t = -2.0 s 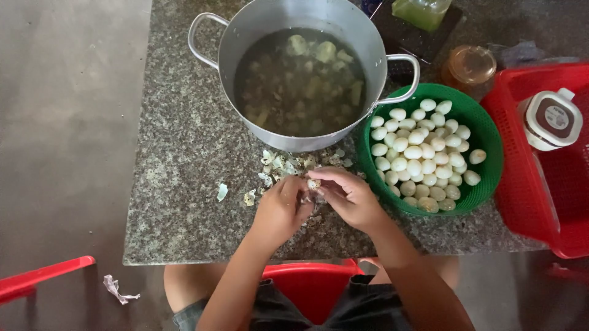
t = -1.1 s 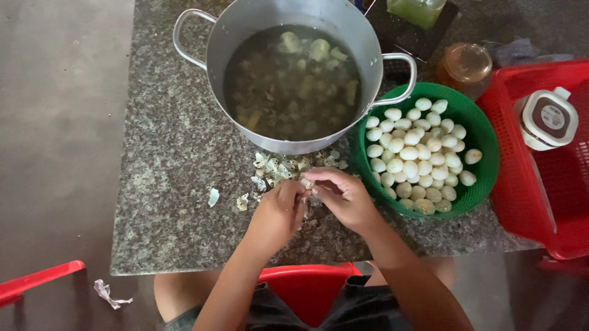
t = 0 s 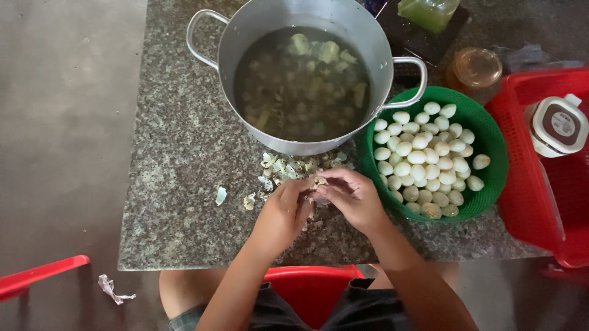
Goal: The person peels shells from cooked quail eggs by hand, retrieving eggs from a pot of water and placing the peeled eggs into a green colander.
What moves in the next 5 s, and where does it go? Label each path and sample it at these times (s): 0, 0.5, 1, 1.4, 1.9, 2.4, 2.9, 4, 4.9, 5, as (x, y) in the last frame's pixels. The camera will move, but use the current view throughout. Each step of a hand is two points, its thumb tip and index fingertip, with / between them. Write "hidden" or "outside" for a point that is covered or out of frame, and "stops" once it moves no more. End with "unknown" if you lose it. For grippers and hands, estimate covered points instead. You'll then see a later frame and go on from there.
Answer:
quail egg: (318, 182) (319, 185) (317, 188) (312, 194) (312, 197) (314, 191) (315, 191) (319, 190) stops
left hand: (306, 197)/(309, 186) (315, 207)/(314, 200) (308, 201)/(313, 195) (312, 203)/(312, 189) (313, 210)/(304, 203) (313, 201)/(312, 189) (311, 205)/(309, 196) (310, 203)/(309, 198) (313, 205)/(309, 190) (317, 206)/(311, 193)
right hand: (320, 190)/(319, 174) (321, 191)/(319, 176) (322, 188)/(315, 176) (318, 191)/(309, 183) (319, 191)/(306, 189) (322, 191)/(313, 185) (320, 197)/(318, 184) (324, 199)/(325, 186) (326, 194)/(326, 182) (328, 199)/(330, 186)

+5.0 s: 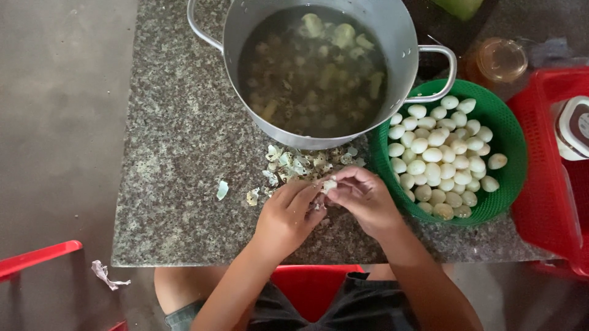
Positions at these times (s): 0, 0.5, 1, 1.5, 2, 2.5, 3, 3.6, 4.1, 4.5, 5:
quail egg: (329, 186) (327, 194) (330, 197) (331, 199) (329, 204) (328, 204) (328, 209) (328, 210) (347, 107) (348, 103) (349, 98)
left hand: (324, 201)/(318, 187) (328, 209)/(317, 197) (321, 209)/(323, 201) (322, 211)/(325, 191) (320, 207)/(322, 194) (323, 216)/(326, 205) (328, 218)/(321, 206) (324, 215)/(322, 204) (318, 197)/(325, 186) (331, 212)/(334, 189) (329, 210)/(333, 191)
right hand: (334, 193)/(337, 180) (329, 203)/(334, 188) (325, 208)/(333, 193) (333, 204)/(328, 190) (330, 211)/(325, 198) (329, 210)/(332, 196) (325, 217)/(322, 193) (330, 218)/(328, 198) (342, 114)/(338, 110) (369, 95)/(373, 108) (367, 106)/(358, 107)

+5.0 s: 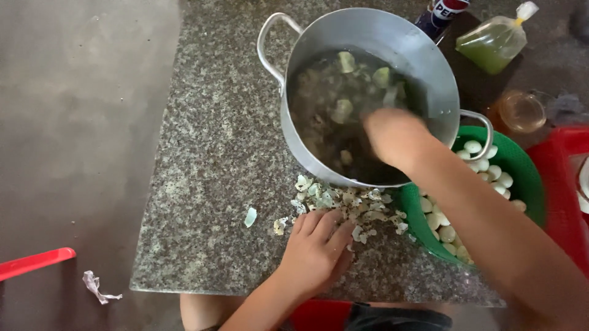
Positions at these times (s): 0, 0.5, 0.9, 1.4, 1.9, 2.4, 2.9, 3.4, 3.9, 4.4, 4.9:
quail egg: (373, 134) (376, 129) (389, 151) (371, 141) hidden hidden hidden hidden hidden hidden hidden
quail egg: hidden hidden hidden hidden hidden hidden hidden hidden (422, 187) (383, 219) (386, 221)
left hand: (347, 242)/(353, 224) (358, 243)/(364, 230) (351, 242)/(353, 232) (346, 241)/(350, 231) (355, 245)/(361, 232) (357, 245)/(360, 233) (375, 137)/(390, 124) (353, 117)/(342, 102) (386, 192)/(397, 180) (377, 232)/(388, 215) (373, 230)/(380, 216)
right hand: (387, 141)/(377, 141) (362, 140)/(360, 139) (383, 131)/(361, 136) (369, 138)/(363, 143) (511, 180)/(509, 167) (380, 120)/(357, 99) (377, 125)/(366, 107) (388, 121)/(379, 88) (407, 186)/(417, 162) (383, 230)/(385, 198) (384, 229)/(384, 210)

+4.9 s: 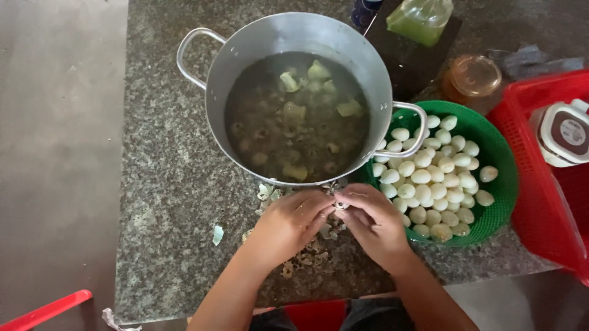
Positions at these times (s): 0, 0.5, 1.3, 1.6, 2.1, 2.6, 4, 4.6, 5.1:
quail egg: (341, 203) (335, 204) (339, 199) (340, 202) (334, 197) (337, 197) (349, 194) (348, 202) (350, 202)
left hand: (329, 214)/(333, 199) (322, 213)/(323, 212) (334, 213)/(335, 209) (336, 210)/(341, 196) (330, 212)/(331, 204) (334, 210)/(334, 204) (338, 208)/(340, 202) (340, 212)/(337, 210) (337, 213)/(339, 204)
right hand: (342, 211)/(335, 193) (339, 210)/(341, 204) (353, 200)/(351, 192) (351, 201)/(346, 187) (347, 204)/(338, 185) (345, 199)/(339, 186) (361, 201)/(352, 183) (354, 207)/(353, 194) (351, 211)/(352, 187)

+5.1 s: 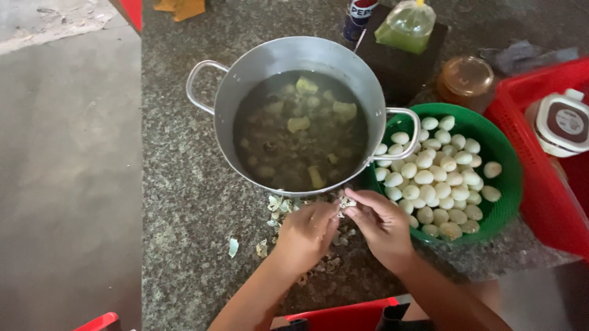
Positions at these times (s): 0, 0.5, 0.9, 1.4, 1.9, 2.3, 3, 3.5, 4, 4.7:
quail egg: (347, 203) (348, 202) (350, 204) (348, 205) (345, 208) (342, 216) (331, 231) (377, 229) (375, 190) (373, 136)
left hand: (336, 215)/(336, 205) (341, 217)/(336, 205) (342, 219)/(338, 206) (344, 224)/(340, 216) (338, 226)/(335, 199) (337, 227)/(333, 219) (298, 221)/(304, 215) (297, 227)/(306, 217) (299, 213)/(301, 205) (299, 210)/(300, 213)
right hand: (348, 212)/(348, 189) (349, 214)/(351, 200) (349, 215)/(359, 207) (349, 213)/(353, 205) (348, 219)/(342, 199) (343, 227)/(341, 209) (331, 239)/(322, 231) (355, 220)/(350, 216) (338, 146)/(342, 149) (361, 143)/(345, 117)

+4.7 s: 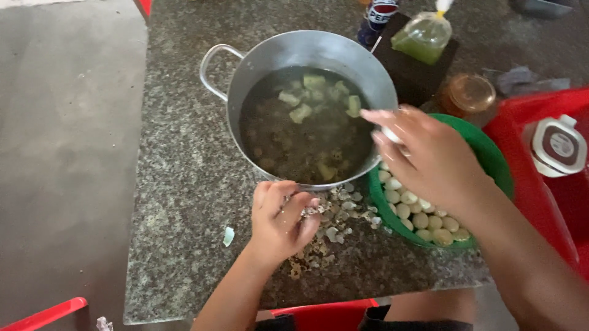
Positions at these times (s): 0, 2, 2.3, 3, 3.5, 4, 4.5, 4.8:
quail egg: hidden hidden (344, 215) (315, 228) (317, 226) (311, 221) stops
right hand: (379, 140)/(365, 113) (308, 95)/(337, 115) (335, 227)/(341, 201) (321, 234)/(308, 212) (320, 233)/(317, 219) (316, 227)/(311, 213) stops

